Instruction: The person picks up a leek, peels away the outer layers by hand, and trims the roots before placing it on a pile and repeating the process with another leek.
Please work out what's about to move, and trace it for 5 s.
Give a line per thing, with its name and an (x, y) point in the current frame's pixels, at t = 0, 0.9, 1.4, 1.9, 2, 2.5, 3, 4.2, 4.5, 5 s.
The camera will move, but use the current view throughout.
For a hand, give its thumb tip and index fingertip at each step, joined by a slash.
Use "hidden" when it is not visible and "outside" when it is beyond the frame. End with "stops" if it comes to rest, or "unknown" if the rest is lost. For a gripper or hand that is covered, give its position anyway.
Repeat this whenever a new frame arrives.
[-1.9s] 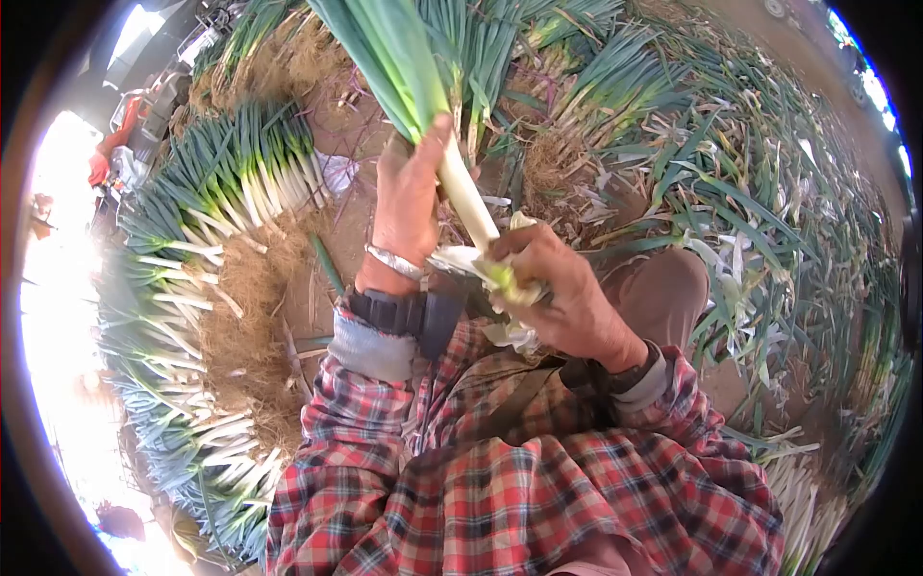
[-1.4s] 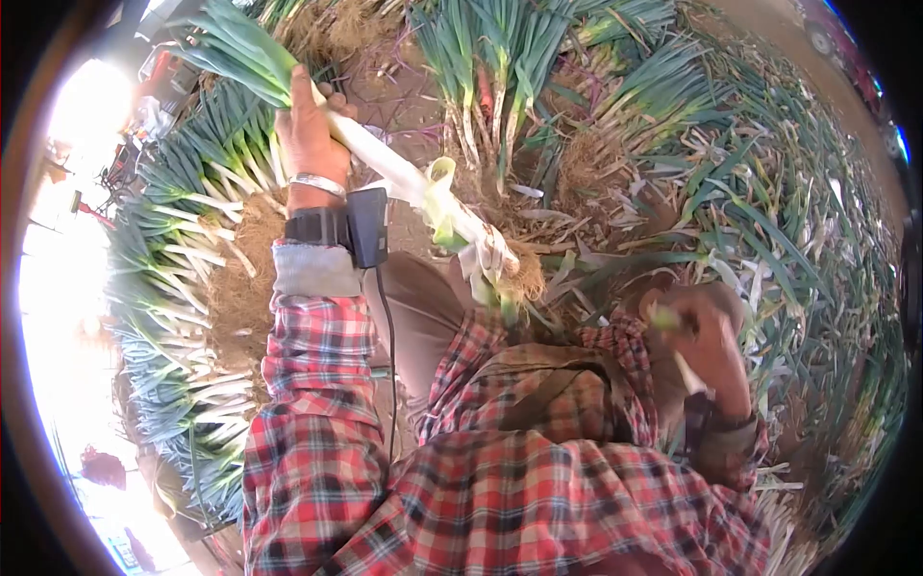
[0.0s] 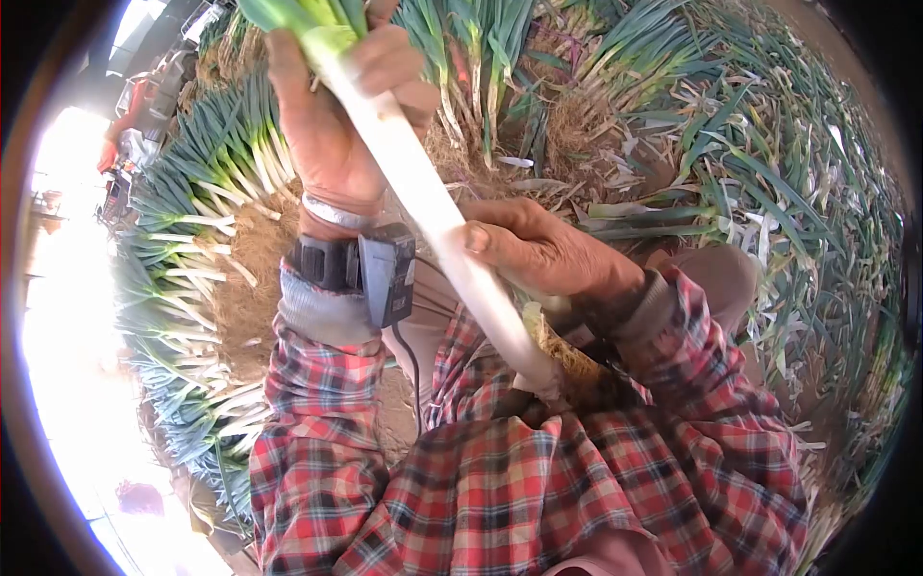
thick leek with long white stalk: (392, 144) (342, 190) (324, 190) (344, 197) (345, 175) (341, 172) (377, 195) (303, 249) (332, 232) (394, 228)
left hand: (266, 46)/outside (218, 71)/(294, 31) (201, 113)/(243, 90) (240, 98)/(279, 91) (246, 107)/(273, 109) (216, 142)/(246, 148) (293, 111)/(304, 124) (205, 225)/(226, 207) (201, 148)/(246, 118) (314, 113)/(370, 108)
right hand: (459, 257)/(439, 261) (488, 329)/(485, 298) (663, 266)/(658, 222) (522, 320)/(501, 272) (547, 270)/(546, 228) (519, 224)/(508, 238) (579, 338)/(596, 329) (641, 311)/(634, 303) (507, 316)/(475, 261) (517, 322)/(489, 311)

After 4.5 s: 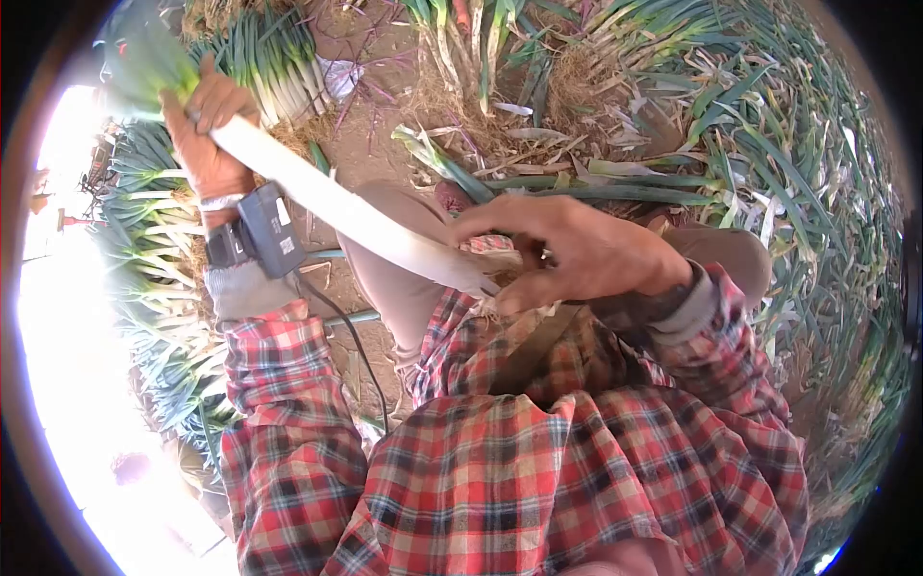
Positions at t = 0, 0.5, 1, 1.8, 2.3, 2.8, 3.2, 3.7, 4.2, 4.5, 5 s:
thick leek with long white stalk: (296, 176) (372, 169) (271, 176) (294, 169) (277, 151) (272, 164) (262, 190) (252, 193) (292, 182) (297, 183) (276, 206)
left hand: (161, 94)/(210, 55) (287, 43)/(352, 34) (177, 128)/(194, 135) (166, 131)/(190, 138) (138, 138)/(177, 111) (91, 211)/(173, 55) (77, 259)/(177, 65) (64, 288)/(164, 77) (77, 280)/(192, 53) (82, 268)/(206, 44) (70, 316)/(111, 93)
right hand: (503, 279)/(468, 211) (512, 283)/(481, 269) (667, 276)/(655, 248) (558, 275)/(557, 268) (611, 190)/(614, 163) (464, 227)/(476, 205) (462, 227)/(462, 209) (477, 216)/(480, 193) (472, 225)/(477, 200) (475, 229)/(479, 211) (642, 157)/(627, 156)

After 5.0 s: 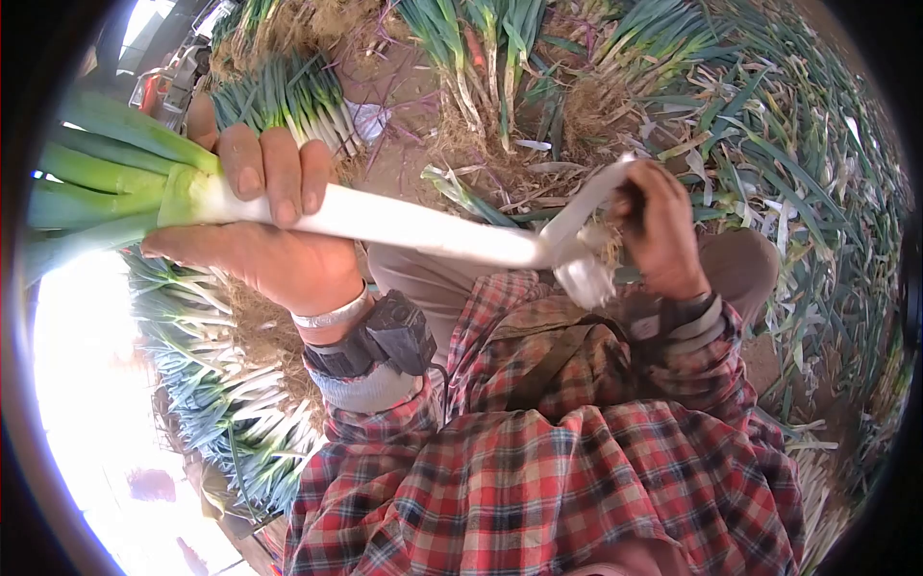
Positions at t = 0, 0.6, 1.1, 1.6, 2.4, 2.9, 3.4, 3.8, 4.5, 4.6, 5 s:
thick leek with long white stalk: (329, 210) (321, 206) (341, 193) (328, 172) (312, 159) (339, 171) (373, 237) (353, 227) (311, 238) (311, 241) (336, 213)
left hand: (138, 275)/(202, 107) (127, 261)/(201, 85) (130, 229)/(241, 66) (197, 139)/(249, 110) (203, 116)/(218, 115) (164, 130)/(259, 25) (207, 182)/(296, 96) (207, 153)/(264, 115) (120, 274)/(152, 225) (119, 285)/(148, 222) (175, 186)/(202, 178)
right hand: (635, 170)/(622, 171) (502, 275)/(509, 241) (504, 269)/(517, 245) (507, 266)/(518, 252) (624, 244)/(636, 188) (523, 296)/(520, 250) (520, 338)/(530, 311) (550, 319)/(563, 303) (541, 287)/(526, 256) (537, 286)/(522, 255) (560, 258)/(558, 232)

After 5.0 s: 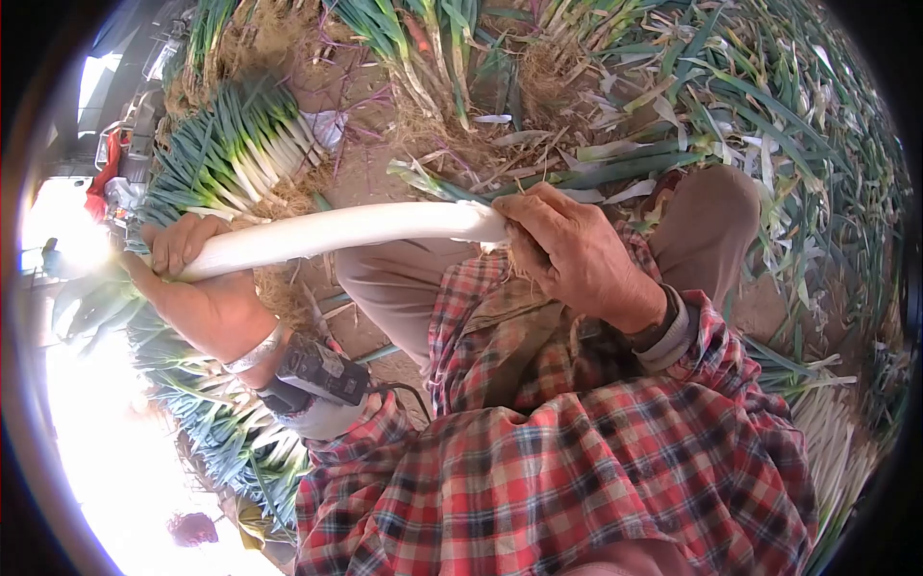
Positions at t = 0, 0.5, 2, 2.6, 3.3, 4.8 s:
thick leek with long white stalk: (267, 243) (274, 247) (257, 291) (205, 270) (225, 214) hidden
left hand: (127, 252)/(149, 238) (108, 297)/(133, 269) (104, 364)/(117, 354) (146, 267)/(163, 263) (225, 201)/(247, 196) (405, 54)/(410, 57)
right hand: (516, 237)/(507, 209) (527, 217)/(532, 195) (598, 133)/(609, 128) (642, 118)/(646, 72) (513, 306)/(504, 271) (515, 47)/(522, 41)

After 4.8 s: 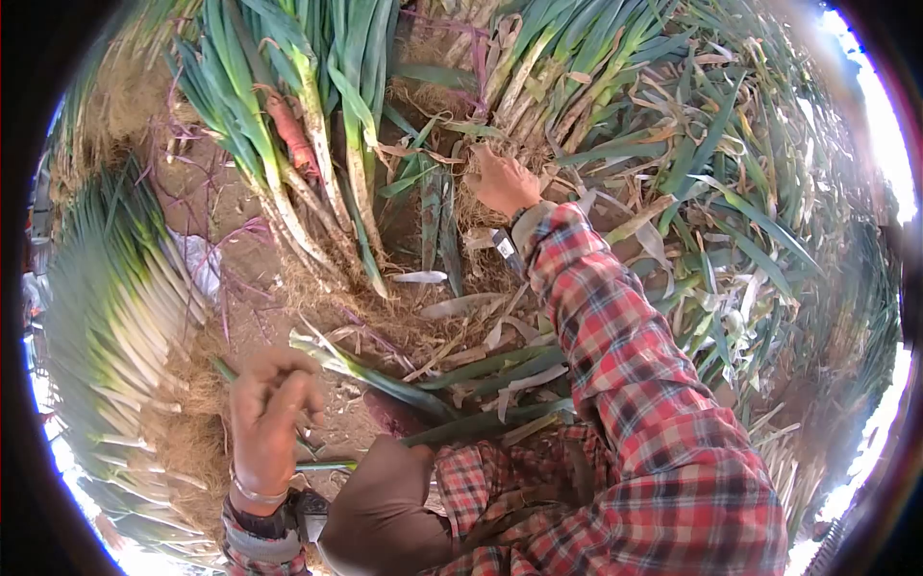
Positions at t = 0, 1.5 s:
leek with loose outer leaves: (537, 84) (405, 556)
left hand: (296, 373)/(307, 368) outside
right hand: (474, 179)/(482, 158) outside

